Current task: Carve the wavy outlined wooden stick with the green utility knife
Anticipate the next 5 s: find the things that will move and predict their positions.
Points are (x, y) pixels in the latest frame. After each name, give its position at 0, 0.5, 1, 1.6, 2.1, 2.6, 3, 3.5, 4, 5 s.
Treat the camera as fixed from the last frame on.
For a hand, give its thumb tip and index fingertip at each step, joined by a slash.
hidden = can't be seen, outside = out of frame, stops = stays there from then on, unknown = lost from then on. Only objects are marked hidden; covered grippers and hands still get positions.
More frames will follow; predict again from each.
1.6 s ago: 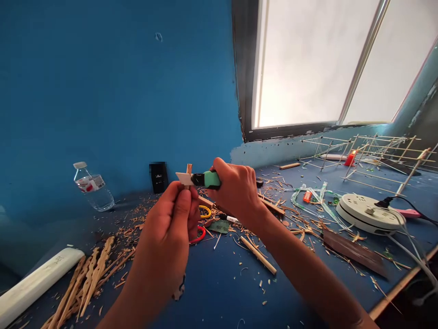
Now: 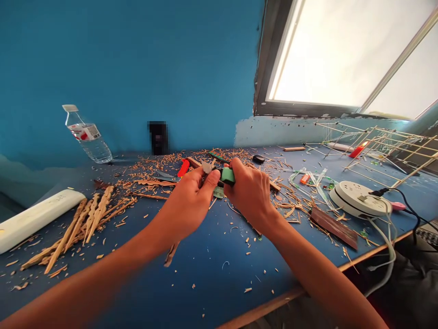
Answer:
wavy outlined wooden stick: (186, 219) (197, 188) (193, 192) (194, 206) (194, 212) (192, 220) (201, 211) (193, 214) (207, 204) (199, 217)
green and black utility knife: (229, 175) (219, 145) (220, 166) (231, 168) (224, 170) (243, 176) (254, 181) (247, 190) (225, 206) (252, 167)
left hand: (221, 170)/(218, 187) (216, 155)/(214, 158) (211, 159)/(208, 161) (211, 172)/(210, 174) (219, 183)/(212, 186) (214, 194)/(211, 193) (205, 217)/(200, 212) (184, 222)/(194, 210) (214, 202)/(210, 218) (195, 219)/(191, 237)
right hand: (226, 181)/(227, 174) (212, 153)/(219, 148) (210, 171)/(217, 165) (218, 168)/(227, 168) (219, 167)/(226, 165) (224, 169)/(221, 177) (235, 184)/(236, 187) (240, 187)/(242, 185) (224, 216)/(226, 209) (235, 155)/(236, 152)

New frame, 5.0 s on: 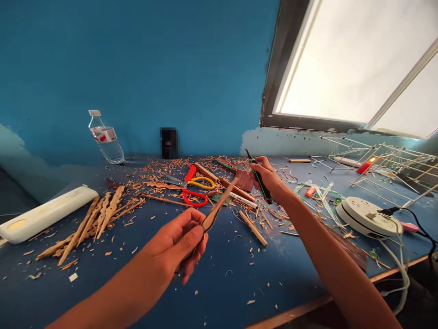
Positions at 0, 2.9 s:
wavy outlined wooden stick: (209, 220) (194, 253)
green and black utility knife: (259, 176) (274, 207)
left hand: (207, 222)/(200, 240) (180, 260)/(201, 237)
right hand: (243, 164)/(243, 161) (256, 227)/(245, 221)

